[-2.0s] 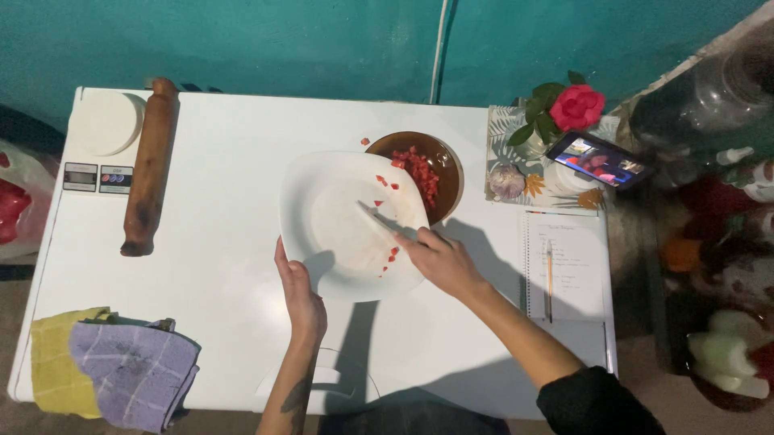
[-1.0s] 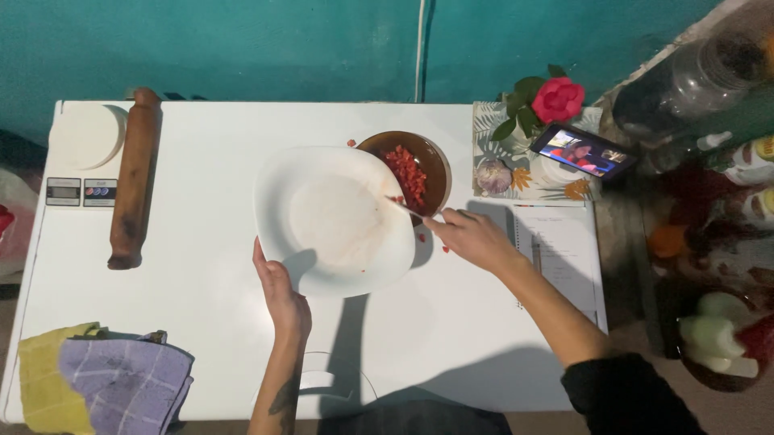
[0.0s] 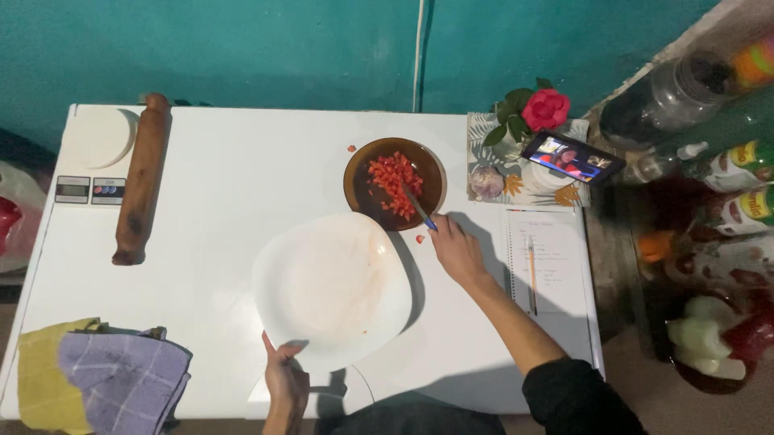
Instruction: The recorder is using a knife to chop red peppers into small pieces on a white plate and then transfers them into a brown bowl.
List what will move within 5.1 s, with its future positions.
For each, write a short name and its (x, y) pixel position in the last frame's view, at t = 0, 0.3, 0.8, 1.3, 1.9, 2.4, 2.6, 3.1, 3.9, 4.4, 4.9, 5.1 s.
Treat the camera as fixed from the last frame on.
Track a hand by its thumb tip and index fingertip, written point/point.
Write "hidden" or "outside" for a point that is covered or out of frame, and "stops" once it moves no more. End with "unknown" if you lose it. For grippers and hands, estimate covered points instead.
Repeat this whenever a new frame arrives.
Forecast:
white square plate: (331, 291) (368, 311) (396, 319) (408, 317) stops
blue-handled knife: (422, 213) (402, 269) (416, 302) (424, 299) (420, 308) stops
left hand: (298, 353)/(272, 322) (326, 364)/(310, 328) (357, 366)/(342, 329) (360, 353)/(350, 327) (358, 361)/(339, 334) (358, 359)/(338, 331) (358, 359)/(338, 333) (360, 359)/(341, 333) (358, 355)/(343, 336) (362, 347)/(349, 329) stops
right hand: (430, 235)/(435, 220) (416, 286)/(415, 273) (432, 313)/(431, 306) (436, 312)/(439, 307) (432, 248)/(438, 235) (432, 244)/(436, 237) (438, 244)/(439, 236) (429, 236)/(441, 231) (418, 229)/(425, 225) (418, 219)/(421, 210) (425, 233)/(425, 225) (421, 233)/(422, 224)

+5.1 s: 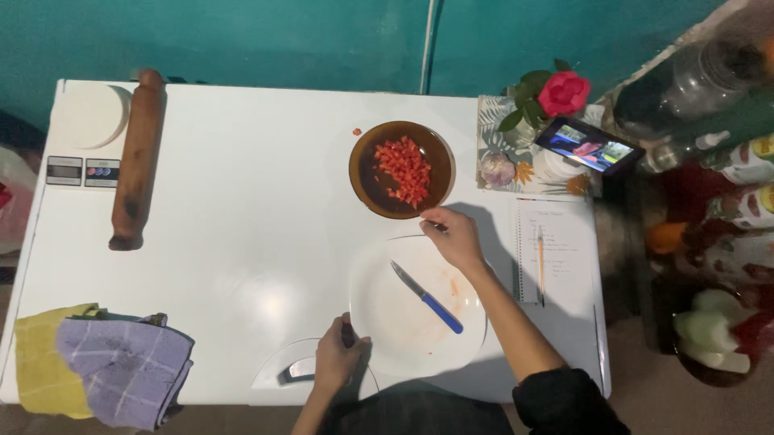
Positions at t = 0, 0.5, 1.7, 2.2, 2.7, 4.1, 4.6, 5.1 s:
red bell pepper half: (755, 331) (755, 331) (755, 331) (768, 335) outside (396, 337) (419, 333) (422, 337)
left hand: (365, 338)/(350, 321) (366, 347)/(353, 333) (363, 329)/(352, 299) (375, 344)/(355, 313) (385, 356)/(357, 331) (363, 336)/(353, 309) (409, 342)/(416, 325) (410, 328)/(415, 303)
right hand: (423, 223)/(424, 214) (350, 134)/(347, 127) (510, 309)/(511, 295) (732, 327)/outside outside (411, 307)/(409, 302) (444, 305)/(439, 300) (438, 314)/(439, 302)

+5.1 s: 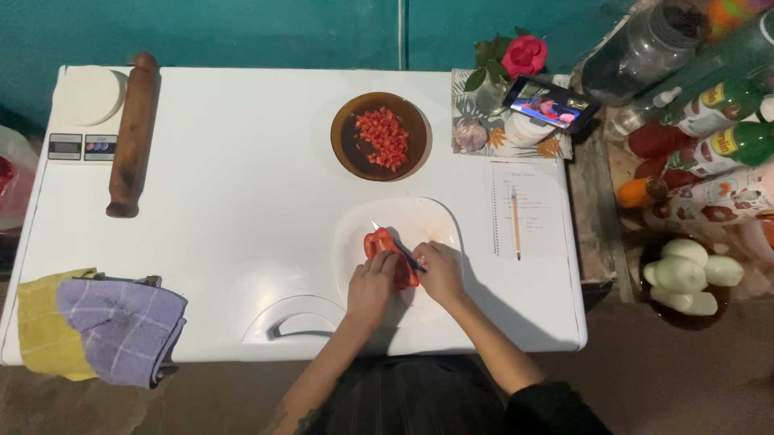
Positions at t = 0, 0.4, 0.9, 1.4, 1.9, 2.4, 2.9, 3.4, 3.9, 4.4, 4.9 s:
blue-handled knife: (408, 257) (420, 248) (406, 249) (401, 243) (414, 238) (426, 263) (422, 264) (412, 264) (410, 257) (418, 275) (411, 262)
red bell pepper half: (389, 256) (390, 252) (386, 255) (379, 252) (380, 257) (385, 251) (386, 249) (383, 247) stops
left hand: (389, 279)/(394, 255) (401, 280)/(395, 258) (380, 270)/(379, 245) (386, 274)/(383, 247) (387, 279)/(380, 247) (405, 282)/(385, 250) (402, 280)/(388, 250) (406, 284)/(389, 248) (398, 278)/(388, 249) stops
right hand: (417, 270)/(417, 258) (425, 267)/(431, 256) (405, 264)/(414, 255) (399, 262)/(410, 250) (410, 258)/(420, 245) (434, 283)/(432, 260) (431, 285)/(427, 263) (420, 284)/(413, 258) (422, 288)/(415, 260) (426, 304)/(418, 272) (424, 295)/(412, 262)

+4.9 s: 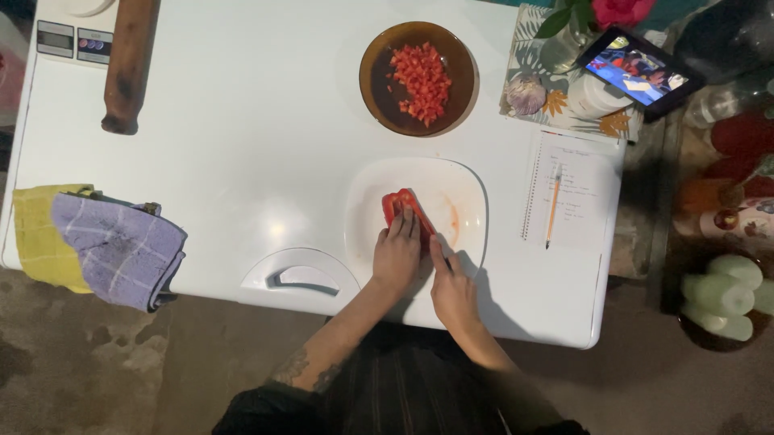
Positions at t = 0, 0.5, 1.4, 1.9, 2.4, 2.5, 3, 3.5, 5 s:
blue-handled knife: (435, 239) (444, 257) (436, 236) (447, 269) (431, 240) (429, 240) (427, 231) (435, 263) (423, 226)
right hand: (442, 272)/(435, 236) (450, 291)/(443, 251) (434, 265)/(433, 233) (451, 306)/(447, 269) (433, 274)/(434, 239) (433, 275)/(433, 240) (430, 265)/(429, 228) (440, 302)/(437, 260) (424, 261)/(426, 221)

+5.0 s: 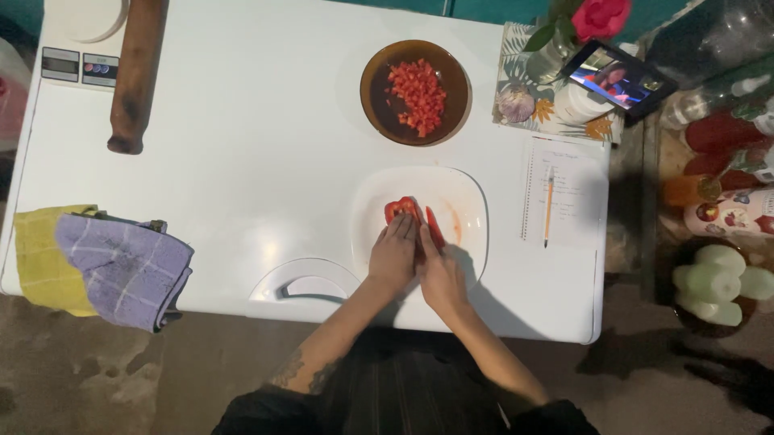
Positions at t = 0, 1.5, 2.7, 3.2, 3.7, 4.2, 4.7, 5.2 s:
blue-handled knife: (424, 230) (426, 234) (426, 228) (423, 225) (430, 255) (447, 292) (424, 235) (416, 221)
left hand: (414, 252)/(412, 219) (413, 261)/(408, 221) (412, 258)/(410, 220) (418, 260)/(411, 220) (422, 265)/(409, 218) (416, 258)/(408, 215) (416, 259)/(405, 216) (407, 257)/(408, 221)
right hand: (426, 263)/(427, 224) (430, 265)/(428, 229) (428, 266)/(429, 224) (430, 263)/(428, 223) (440, 297)/(435, 261) (461, 330)/(454, 290) (433, 268)/(431, 231) (424, 258)/(420, 218)

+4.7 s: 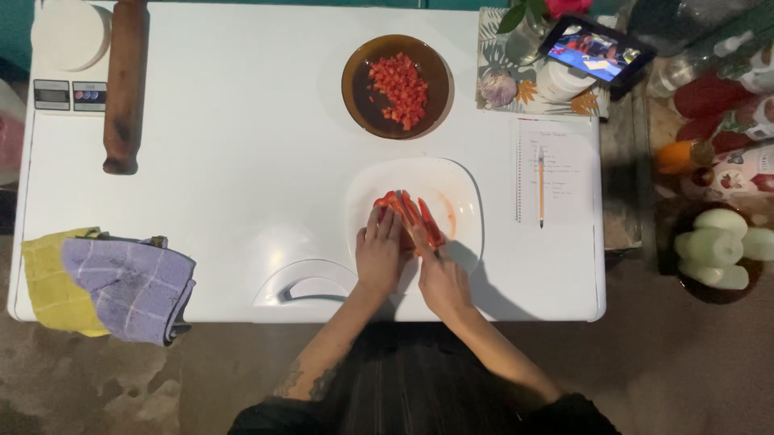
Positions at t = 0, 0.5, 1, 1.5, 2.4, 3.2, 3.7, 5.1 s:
blue-handled knife: (416, 230) (407, 216) (404, 215) (415, 232) (404, 220) (400, 210) (398, 207) (418, 242)
right hand: (428, 262)/(422, 225) (418, 252)/(410, 212) (417, 249)/(410, 214) (427, 267)/(421, 234) (417, 254)/(408, 214) (410, 247)/(404, 208) (413, 247)/(404, 207) (432, 274)/(422, 239)

